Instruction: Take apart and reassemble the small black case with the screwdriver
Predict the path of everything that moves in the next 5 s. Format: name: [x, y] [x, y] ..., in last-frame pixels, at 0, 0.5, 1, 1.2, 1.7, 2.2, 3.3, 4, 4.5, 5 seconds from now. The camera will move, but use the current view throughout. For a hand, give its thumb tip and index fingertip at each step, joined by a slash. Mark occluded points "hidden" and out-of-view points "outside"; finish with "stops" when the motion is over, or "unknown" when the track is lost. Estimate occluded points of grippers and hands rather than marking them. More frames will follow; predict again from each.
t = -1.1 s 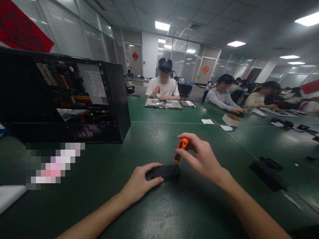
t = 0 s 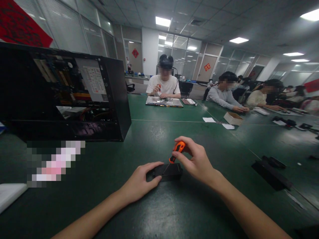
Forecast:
small black case: [166, 173] [157, 173] [154, 174] [160, 173] [159, 172] [159, 174] [165, 172] stops
flat black case cover: [166, 171] [157, 171] [154, 173] [160, 171] [158, 171] [158, 173] [165, 168] stops
orange and black screwdriver: [174, 157] [171, 161] [172, 161] [171, 163] [171, 161] [170, 159] [180, 148] [180, 149] [176, 147] [177, 144]
right hand: [175, 153]/[175, 143] [167, 165]/[170, 162] [164, 164]/[169, 158] [173, 166]/[166, 159] [168, 167]/[166, 161] [162, 164]/[173, 160] [185, 149]/[177, 144] [180, 147]/[182, 145] [173, 144]/[178, 138] [174, 135]/[180, 133]

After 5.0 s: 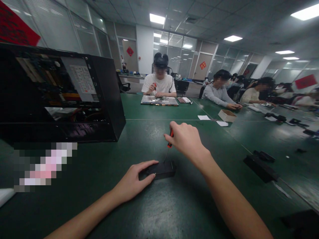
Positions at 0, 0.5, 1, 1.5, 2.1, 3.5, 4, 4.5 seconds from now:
orange and black screwdriver: [170, 142] [166, 147] [165, 149] [166, 146] [166, 144] [169, 153] [190, 149] [193, 160]
left hand: [155, 174]/[159, 162] [155, 174]/[159, 162] [155, 174]/[159, 162] [154, 174]/[158, 162] [154, 176]/[158, 163] [154, 179]/[156, 168] [166, 176]/[166, 165] [163, 179]/[164, 168]
right hand: [167, 134]/[173, 132] [157, 143]/[165, 140] [162, 141]/[164, 142] [164, 146]/[158, 144] [160, 146]/[160, 144] [169, 152]/[165, 150] [191, 149]/[188, 146] [192, 151]/[199, 155]

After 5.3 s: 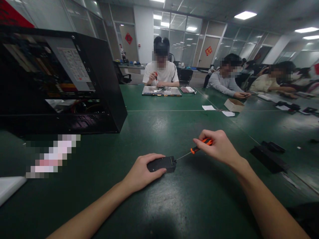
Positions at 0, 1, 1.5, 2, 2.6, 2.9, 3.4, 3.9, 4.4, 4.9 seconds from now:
small black case: [162, 166] [162, 167] [162, 166] [164, 162] [166, 176] [167, 176] [161, 170] stops
flat black case cover: [162, 163] [162, 164] [162, 164] [163, 160] [167, 174] [168, 174] [161, 168] stops
orange and black screwdriver: [196, 149] [196, 155] [198, 159] [200, 160] [203, 167] [203, 167] [204, 169] [203, 167] [202, 167] [201, 164]
left hand: [165, 171]/[166, 159] [165, 170]/[166, 159] [165, 170]/[167, 160] [166, 167]/[164, 150] [167, 199]/[173, 154] [168, 200]/[171, 153] [162, 177]/[164, 163] [164, 179]/[166, 164] stops
right hand: [194, 141]/[202, 146] [192, 149]/[200, 155] [196, 151]/[201, 163] [202, 154]/[206, 157] [205, 156]/[209, 162] [204, 156]/[209, 163] [205, 160]/[211, 166] [205, 157]/[210, 164] [205, 157]/[210, 163] [203, 153]/[207, 159]

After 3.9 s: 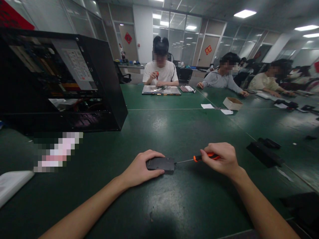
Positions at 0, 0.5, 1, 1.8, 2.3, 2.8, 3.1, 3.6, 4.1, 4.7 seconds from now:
small black case: [161, 167] [161, 166] [161, 166] [161, 166] [159, 166] [159, 166] [159, 166] [169, 150] [222, 128] [221, 129]
flat black case cover: [161, 164] [161, 164] [161, 163] [161, 163] [153, 147] [140, 149] [137, 153] stops
orange and black screwdriver: [198, 158] [197, 158] [197, 156] [188, 164] [188, 158] [185, 160] [182, 160] stops
left hand: [163, 172]/[165, 158] [163, 172]/[165, 159] [164, 172]/[165, 159] [164, 172]/[165, 158] [156, 151]/[159, 146] [142, 149]/[144, 143] [136, 142]/[138, 142] [125, 137]/[130, 143] [125, 136]/[132, 144] [122, 136]/[130, 143]
right hand: [202, 151]/[206, 157] [201, 150]/[207, 157] [200, 147]/[204, 154] [185, 166]/[191, 168] [187, 159]/[193, 163] [186, 162]/[188, 159] [179, 172]/[178, 153] [169, 158]/[170, 146] [221, 128]/[225, 127] [144, 155]/[138, 141]

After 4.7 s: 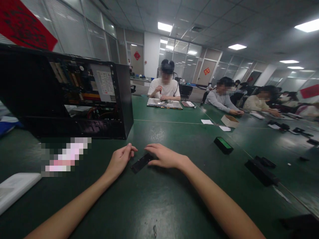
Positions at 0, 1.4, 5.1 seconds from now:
flat black case cover: [142, 163] [220, 140] [224, 143]
right hand: [149, 165]/[145, 150] [219, 139]/[222, 139] unknown

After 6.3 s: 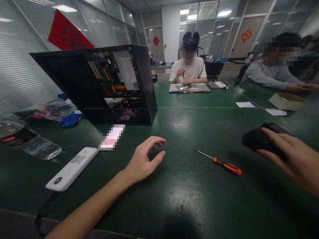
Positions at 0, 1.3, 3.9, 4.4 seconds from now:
orange and black screwdriver: [220, 162] [202, 128] [221, 156] [207, 143]
small black case: [262, 141] [187, 160] stops
left hand: [163, 152]/[167, 143] [184, 166]/[188, 155] stops
right hand: [264, 152]/[259, 129] [203, 121]/[203, 115] [212, 150]/[209, 137] [207, 136]/[210, 129]

